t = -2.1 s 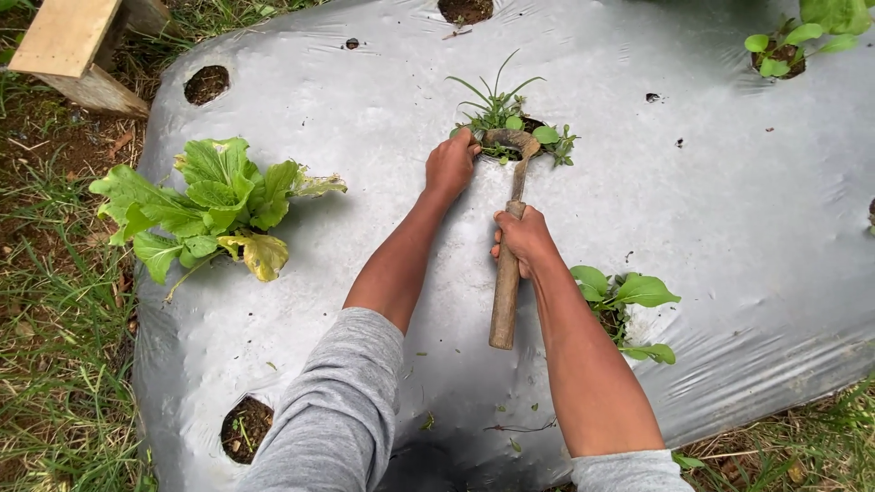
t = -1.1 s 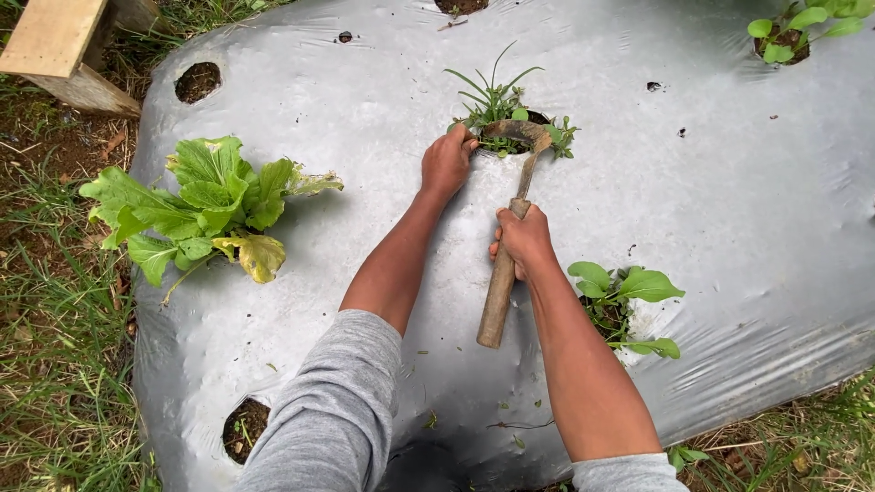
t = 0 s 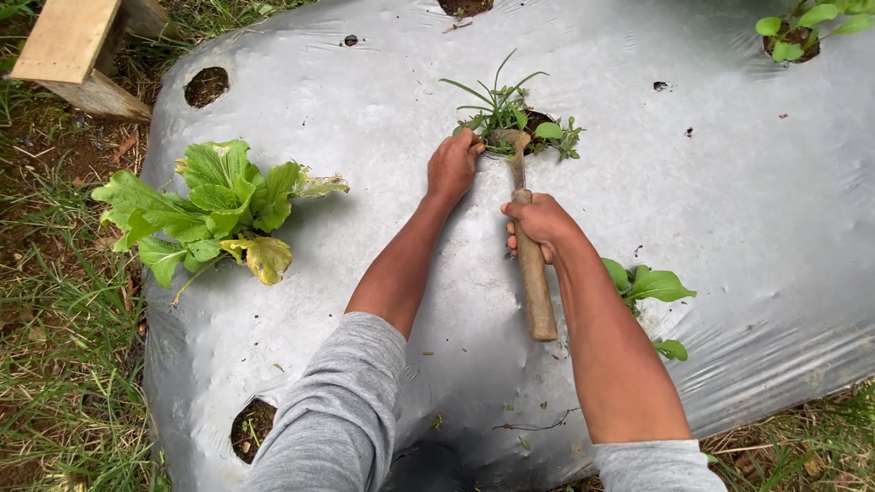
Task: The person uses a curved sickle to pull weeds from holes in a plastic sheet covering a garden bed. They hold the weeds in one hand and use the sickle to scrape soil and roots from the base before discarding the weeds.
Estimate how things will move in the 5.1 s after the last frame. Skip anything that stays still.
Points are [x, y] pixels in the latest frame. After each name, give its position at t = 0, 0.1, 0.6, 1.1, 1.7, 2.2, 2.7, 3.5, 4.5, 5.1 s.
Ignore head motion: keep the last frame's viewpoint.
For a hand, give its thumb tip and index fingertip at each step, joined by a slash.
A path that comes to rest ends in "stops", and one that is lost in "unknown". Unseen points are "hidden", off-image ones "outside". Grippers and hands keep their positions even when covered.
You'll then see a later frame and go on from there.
curved sickle with wooden handle: [522, 198] [517, 196] [551, 196] [559, 203] [600, 241] outside outside outside outside outside
leafy weed clump with roots: [492, 124] [490, 125] [496, 126] [499, 117] [513, 130] [675, 439] outside outside outside outside
left hand: [483, 146]/[479, 148] [484, 146]/[479, 148] [484, 144]/[481, 145] [483, 124]/[476, 126] [482, 120]/[490, 124] [636, 415]/[638, 396] outside outside outside outside
right hand: [505, 207]/[507, 212] [498, 205]/[501, 209] [532, 205]/[536, 210] [540, 207]/[543, 212] [557, 242]/[578, 246] outside outside outside outside outside

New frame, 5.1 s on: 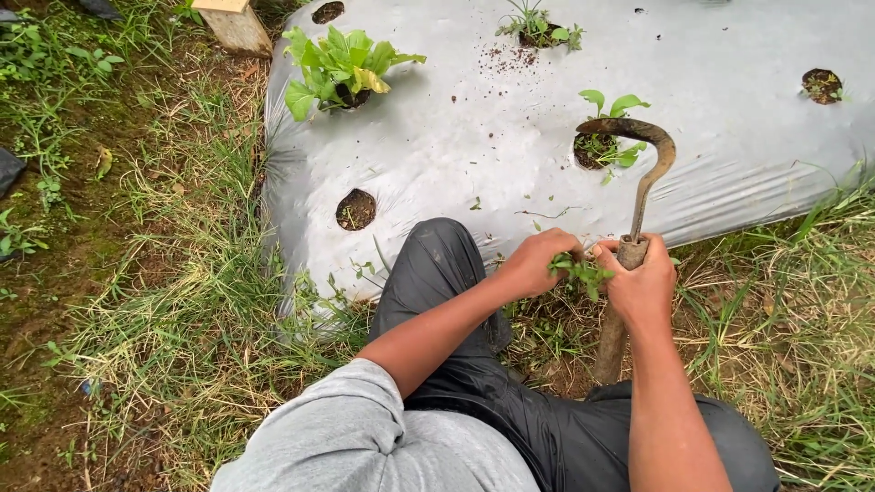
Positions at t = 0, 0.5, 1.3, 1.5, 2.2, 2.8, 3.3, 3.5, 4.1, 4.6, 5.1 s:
curved sickle with wooden handle: [634, 238] [621, 242] [607, 242] [611, 240] [606, 240] [604, 240] [604, 241] [601, 241] [603, 240] [624, 232] [608, 241]
leafy weed clump with roots: [577, 267] [576, 280] [571, 272] [565, 260] [555, 260] [558, 264] [557, 262] [555, 266] [563, 266] [562, 250] [548, 214]
left hand: [561, 266]/[579, 257] [555, 270]/[587, 264] [552, 270]/[586, 255] [569, 272]/[583, 247] [575, 229]/[576, 243] [560, 264]/[568, 256] [571, 274]/[573, 256] [575, 244]/[568, 239] [580, 252]/[572, 255] [565, 237]/[566, 246] [544, 199]/[553, 206]
right hand: [607, 250]/[631, 246] [597, 265]/[610, 252] [593, 269]/[604, 250] [590, 264]/[606, 251] [589, 272]/[604, 255] [583, 267]/[600, 250] [579, 274]/[602, 250] [581, 276]/[600, 254] [589, 270]/[602, 251] [591, 252]/[612, 237] [590, 263]/[608, 271]

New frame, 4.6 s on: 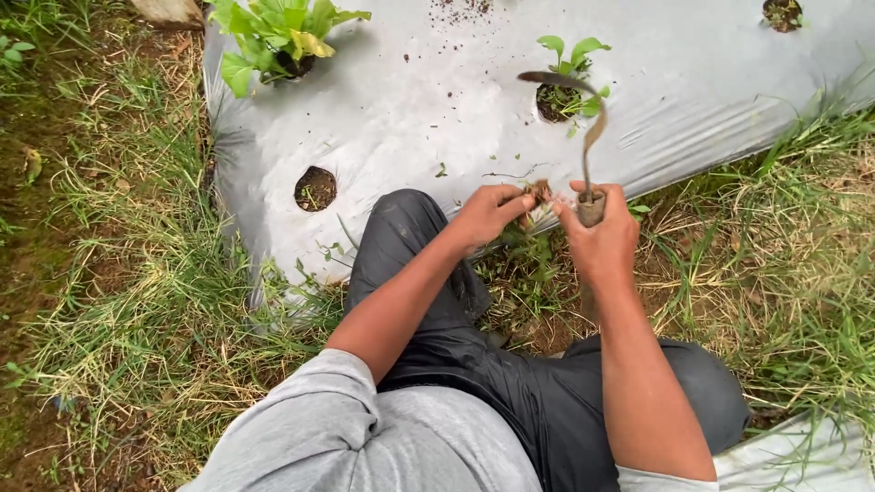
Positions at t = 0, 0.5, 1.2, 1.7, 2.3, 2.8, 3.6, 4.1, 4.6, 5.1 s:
curved sickle with wooden handle: [588, 189] [573, 199] [559, 214] [566, 211] stops
leafy weed clump with roots: [529, 213] [511, 178] [507, 181] [511, 180] [510, 180] [508, 184] stops
left hand: [531, 199]/[533, 209] [505, 162]/[515, 169] [510, 154]/[514, 167] [511, 156]/[505, 170] [515, 154]/[506, 170] [512, 157]/[498, 175] [515, 167]/[516, 170] [497, 171]/[504, 187] [487, 147]/[522, 182] [488, 146]/[510, 185]
right hand: [556, 213]/[576, 195] [557, 224]/[576, 231] [544, 239]/[564, 239] [552, 233]/[569, 234] [558, 231]/[572, 231] [558, 231]/[570, 230] [558, 231]/[572, 232] [563, 230]/[575, 233] stops

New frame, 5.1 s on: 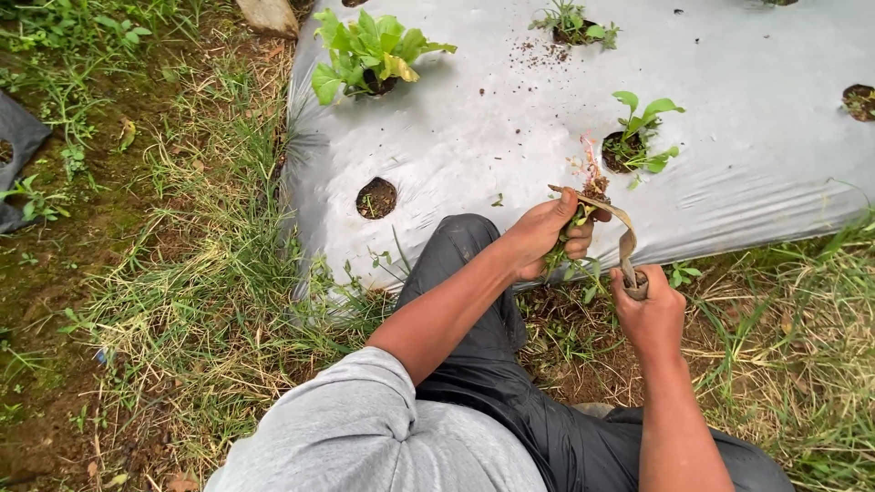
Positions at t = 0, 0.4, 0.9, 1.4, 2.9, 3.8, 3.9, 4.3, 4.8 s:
curved sickle with wooden handle: [626, 256] [627, 255] [623, 253] [617, 253] [395, 213] [338, 255] [344, 252] stops
leafy weed clump with roots: [578, 225] [577, 226] [566, 224] [565, 227] [333, 205] [277, 266] [280, 260] [288, 255] [295, 250]
left hand: [568, 181]/[581, 221] [584, 199]/[576, 220] [578, 200]/[581, 213] [584, 208]/[588, 215] [322, 182]/[330, 189] [267, 251]/[282, 251] [275, 240]/[289, 242] [285, 234]/[298, 239] [291, 227]/[299, 236]
right hand: [618, 275]/[628, 283] [613, 276]/[626, 282] [611, 275]/[626, 282] [610, 274]/[620, 280] [406, 235]/[426, 228] [329, 284]/[347, 279] [334, 282]/[349, 277] [333, 279]/[349, 278] [338, 275]/[353, 275]

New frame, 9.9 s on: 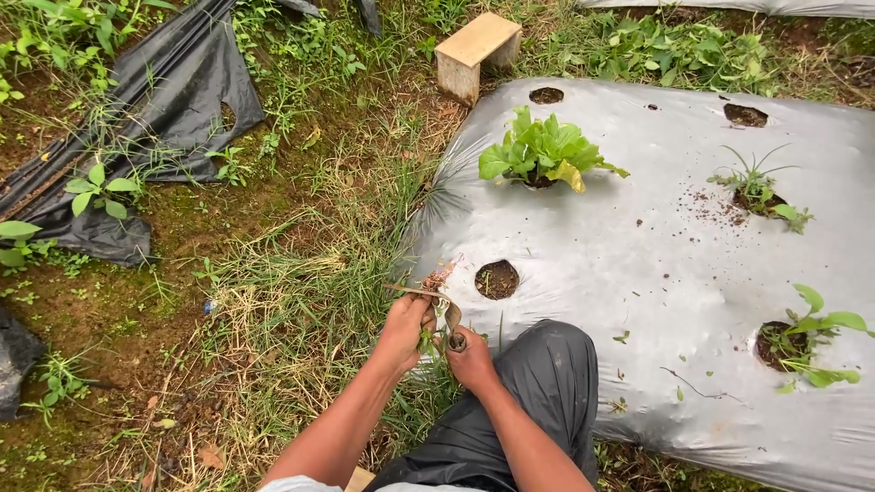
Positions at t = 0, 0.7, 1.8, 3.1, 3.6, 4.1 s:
leafy weed clump with roots: [429, 310] [430, 310] [429, 314] [428, 313] [428, 315] [430, 331]

